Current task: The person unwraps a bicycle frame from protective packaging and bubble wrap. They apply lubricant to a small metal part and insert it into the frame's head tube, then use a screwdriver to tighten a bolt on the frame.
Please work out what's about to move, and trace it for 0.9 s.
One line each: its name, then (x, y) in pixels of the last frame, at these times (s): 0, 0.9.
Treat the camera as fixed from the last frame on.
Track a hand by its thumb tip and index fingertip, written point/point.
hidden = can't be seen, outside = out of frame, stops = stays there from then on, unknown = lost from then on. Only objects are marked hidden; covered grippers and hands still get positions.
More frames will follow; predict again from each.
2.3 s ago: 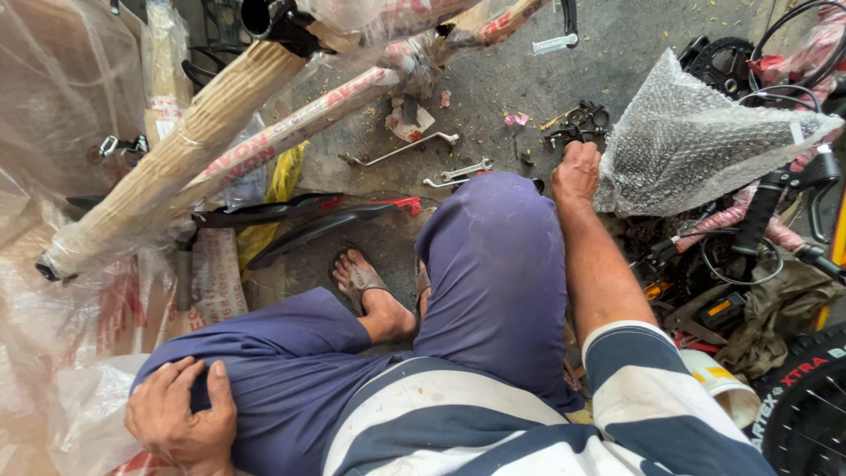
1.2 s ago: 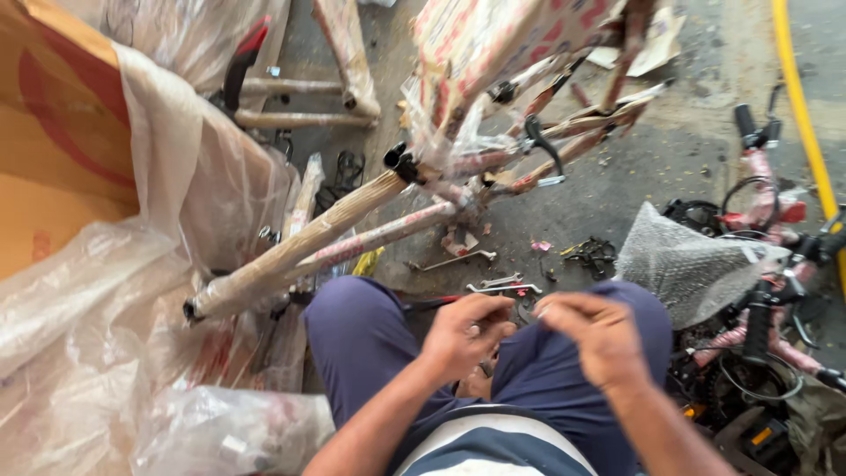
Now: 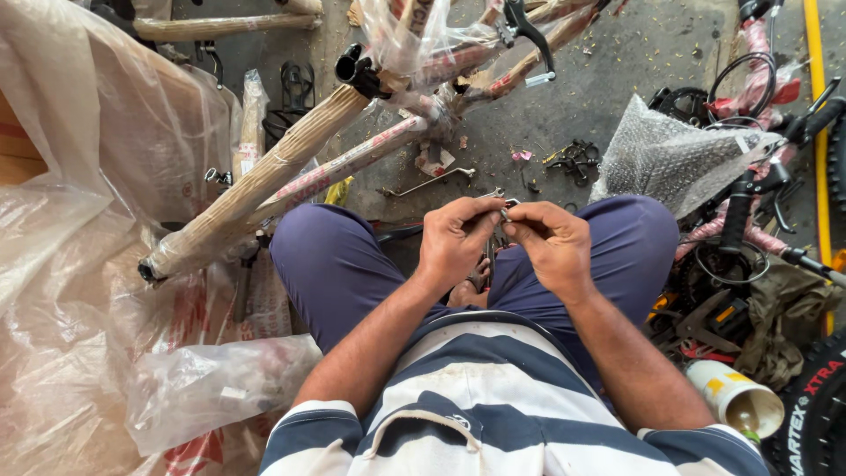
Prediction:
small metal bolt: (505, 213) outside
left hand: (496, 216)/(499, 202) outside
right hand: (509, 226)/(510, 214) outside

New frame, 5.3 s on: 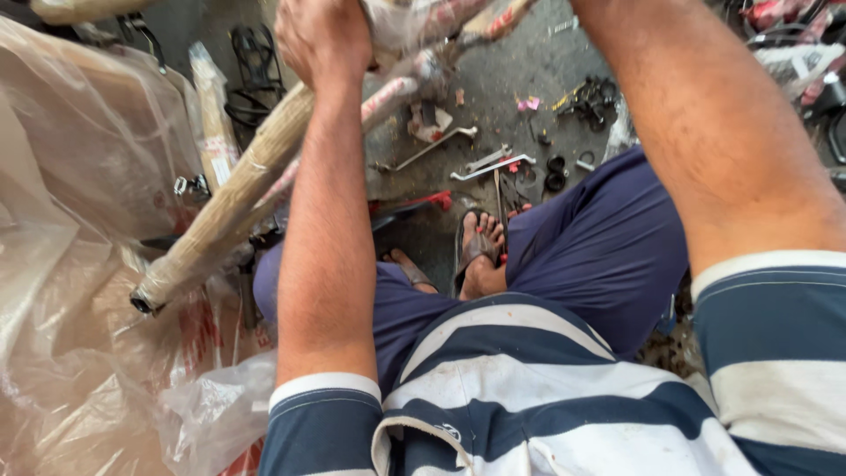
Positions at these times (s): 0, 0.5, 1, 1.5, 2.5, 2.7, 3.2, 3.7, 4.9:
wrapped bicycle frame: (378, 53) (380, 51) (376, 57) (363, 62) (367, 65) stops
bubble wrap bag: (621, 130) (621, 130) (621, 130) (621, 130) (722, 91) (713, 96) (705, 102) stops
left hand: outside/(320, 2) outside/(325, 9) outside outside outside outside outside stops

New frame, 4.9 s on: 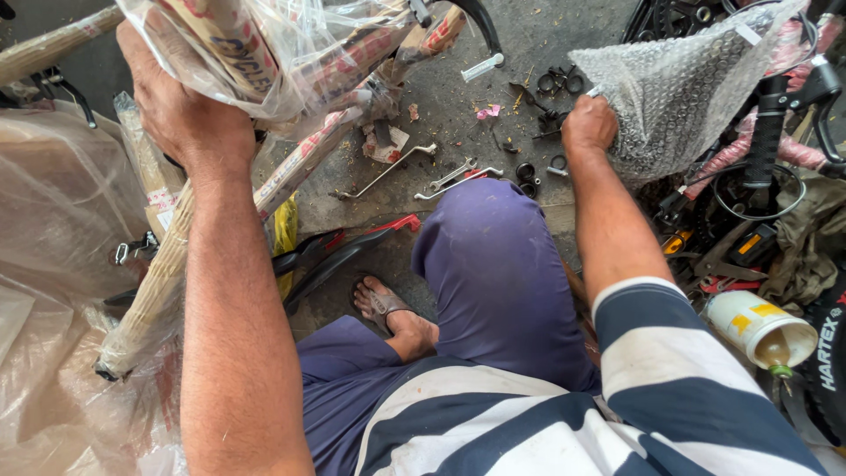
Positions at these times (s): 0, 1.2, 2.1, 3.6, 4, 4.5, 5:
wrapped bicycle frame: (280, 126) (306, 107) stops
small metal bolt: (594, 91) (590, 92) (592, 94) (507, 304) (498, 320) (487, 313) (475, 291)
left hand: (163, 27)/(165, 24) (133, 100)/(124, 77) (303, 270)/(298, 246) (503, 290)/(504, 275) (498, 304)/(497, 287) (479, 291)/(486, 277) (473, 284)/(478, 270)
right hand: (585, 91)/(584, 98) (562, 96)/(572, 92) (574, 104)/(576, 105) (513, 331)/(510, 332) (509, 357)/(504, 349) (495, 336)/(490, 330) (484, 301)/(482, 296)

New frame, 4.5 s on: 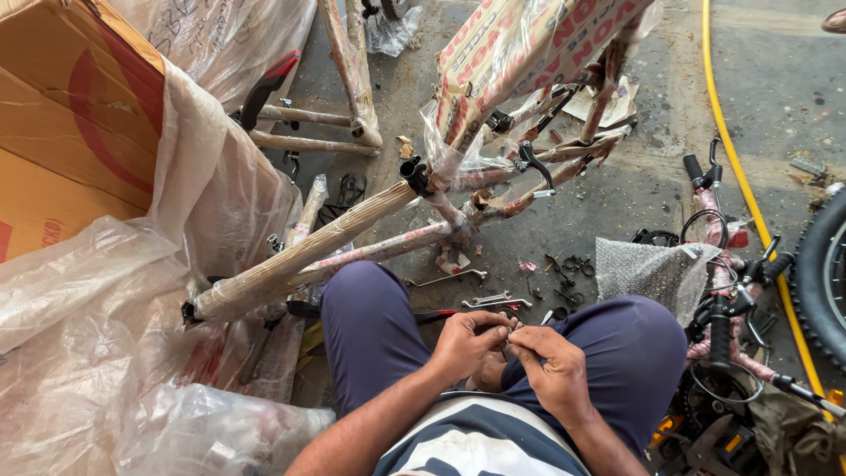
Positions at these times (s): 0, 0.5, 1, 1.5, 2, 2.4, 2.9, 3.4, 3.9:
small metal bolt: (509, 338) (503, 326) (528, 263) hidden hidden hidden hidden hidden hidden
left hand: (505, 329)/(512, 325) (503, 323)/(507, 318) (486, 254)/(493, 243) (429, 127)/(415, 132) stops
right hand: (514, 346)/(513, 335) (508, 333)/(509, 324) (535, 274)/(532, 260) (523, 115)/(518, 112) unknown

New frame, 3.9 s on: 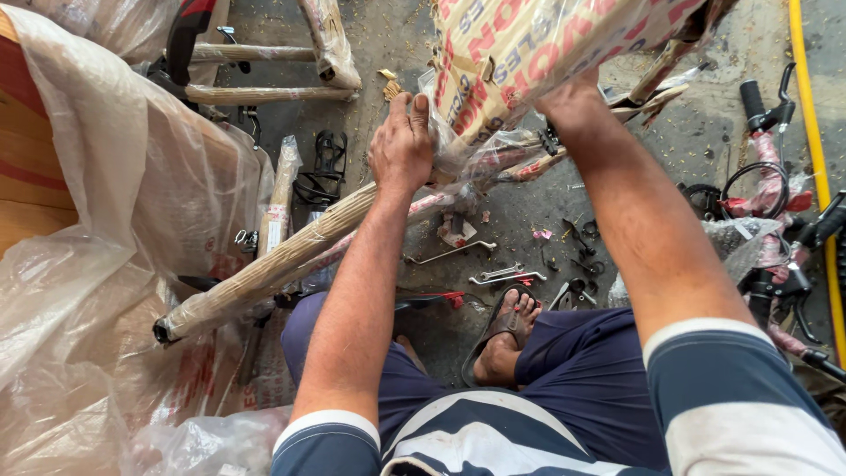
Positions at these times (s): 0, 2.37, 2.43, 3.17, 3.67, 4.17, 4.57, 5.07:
thin metal screwdriver: hidden hidden hidden hidden hidden (537, 361) (634, 363) (687, 246)

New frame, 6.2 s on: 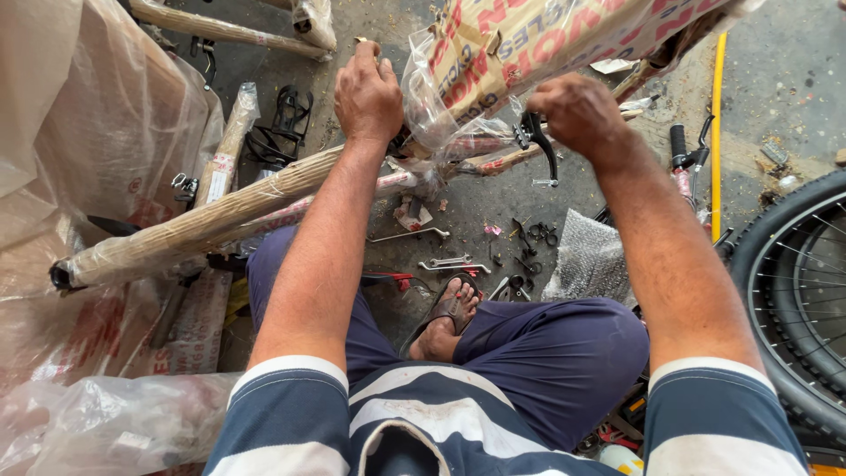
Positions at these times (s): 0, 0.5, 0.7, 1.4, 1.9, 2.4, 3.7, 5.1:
right hand: (546, 90)/(538, 108) (538, 95)/(539, 108) (541, 102)/(550, 98) (538, 96)/(553, 118) (545, 98)/(547, 105) (542, 100)/(545, 103) (554, 68)/(556, 67) (523, 49)/(535, 22)

